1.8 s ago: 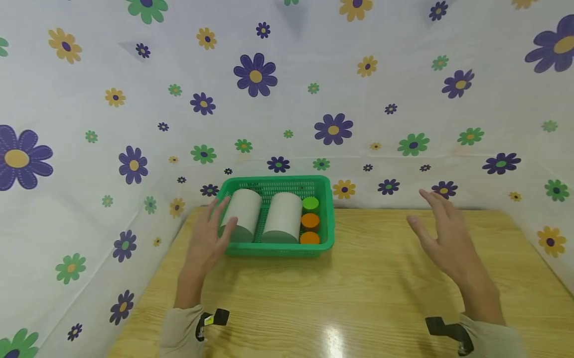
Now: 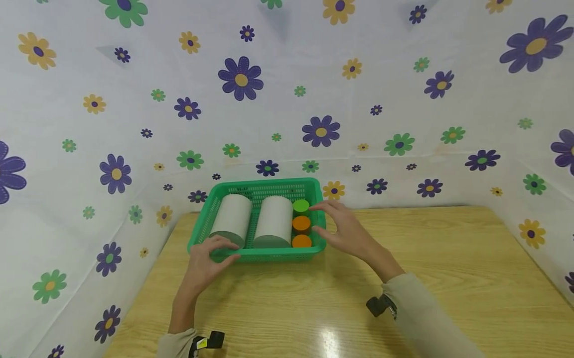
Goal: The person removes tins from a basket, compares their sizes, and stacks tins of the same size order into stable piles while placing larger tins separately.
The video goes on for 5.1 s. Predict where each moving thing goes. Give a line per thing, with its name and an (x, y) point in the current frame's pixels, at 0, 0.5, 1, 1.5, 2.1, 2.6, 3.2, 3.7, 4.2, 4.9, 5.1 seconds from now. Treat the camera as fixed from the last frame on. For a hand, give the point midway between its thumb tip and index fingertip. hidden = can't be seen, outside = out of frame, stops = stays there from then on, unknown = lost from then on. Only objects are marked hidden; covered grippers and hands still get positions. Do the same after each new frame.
small orange tin: (301, 242) (301, 242) (301, 242) (297, 241) (298, 237) (302, 232) (310, 228) (324, 233) (340, 230) (358, 221) (361, 220)
right hand: (311, 218) (300, 229) (297, 238) (296, 241) (297, 239) (299, 233) (305, 228) (320, 232) (336, 228) (354, 220) (356, 218)

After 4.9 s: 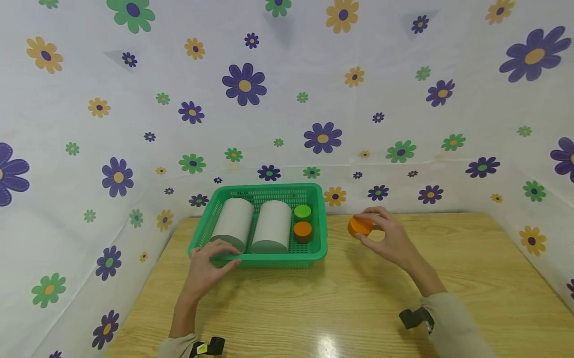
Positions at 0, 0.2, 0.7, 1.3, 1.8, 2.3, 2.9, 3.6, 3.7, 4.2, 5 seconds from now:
right hand: (356, 225) (358, 223) (353, 222) (352, 227) (351, 229) (351, 226) (354, 216) (340, 216) (334, 217) (318, 222) (306, 225)

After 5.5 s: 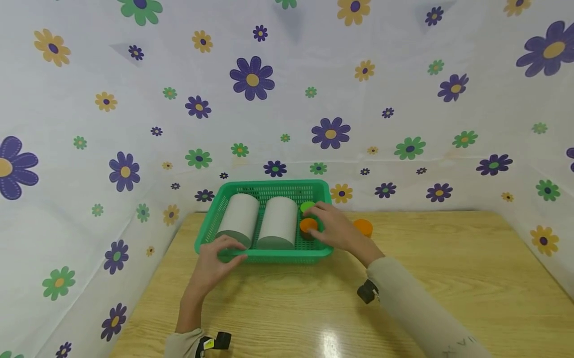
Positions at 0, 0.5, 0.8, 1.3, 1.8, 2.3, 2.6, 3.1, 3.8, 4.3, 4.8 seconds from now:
small orange tin: (309, 228) (309, 228) (306, 226) (305, 227) (305, 228) (303, 223) (306, 220) (311, 216) (323, 219) (332, 218) (346, 216)
right hand: (307, 223) (303, 222) (301, 224) (301, 226) (301, 227) (301, 224) (302, 221) (306, 218) (316, 220) (327, 219) (341, 217)

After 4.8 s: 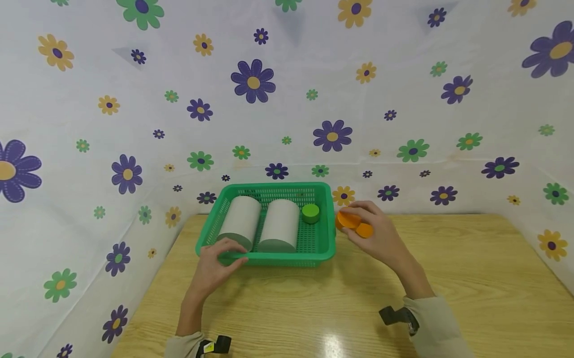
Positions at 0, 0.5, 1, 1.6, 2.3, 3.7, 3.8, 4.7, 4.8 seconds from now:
small orange tin: (348, 219) (362, 216) (365, 217) (367, 220) stops
right hand: (343, 220) (357, 217) (362, 217) (366, 220) (365, 223) (364, 216) (363, 216) (340, 224) (337, 224)

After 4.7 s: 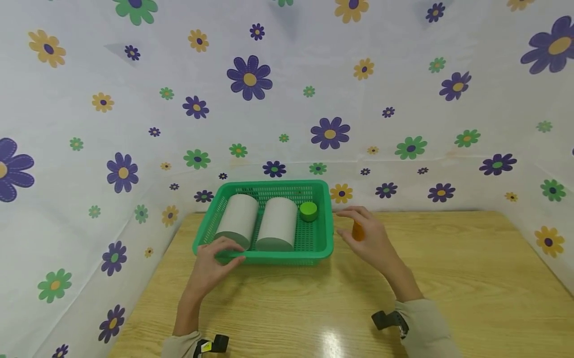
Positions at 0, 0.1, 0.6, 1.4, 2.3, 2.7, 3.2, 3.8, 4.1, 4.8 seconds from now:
right hand: (338, 222) (334, 222) (322, 220) (308, 209) (302, 211) (303, 211) (303, 212) (302, 210) (302, 205) (307, 200)

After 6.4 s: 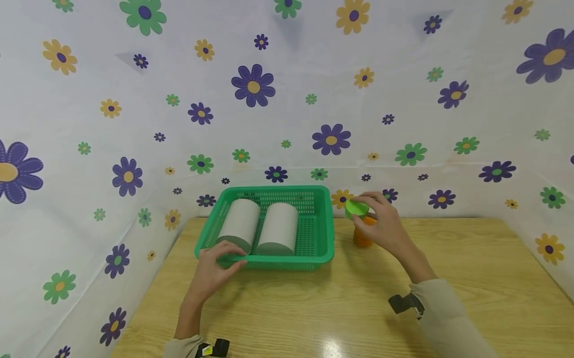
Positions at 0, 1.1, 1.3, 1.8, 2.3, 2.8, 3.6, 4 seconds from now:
small green tin: (357, 210) (366, 217) stops
right hand: (352, 208) (367, 216) (367, 217) (366, 217) (367, 215) (366, 211) (335, 216) (314, 215)

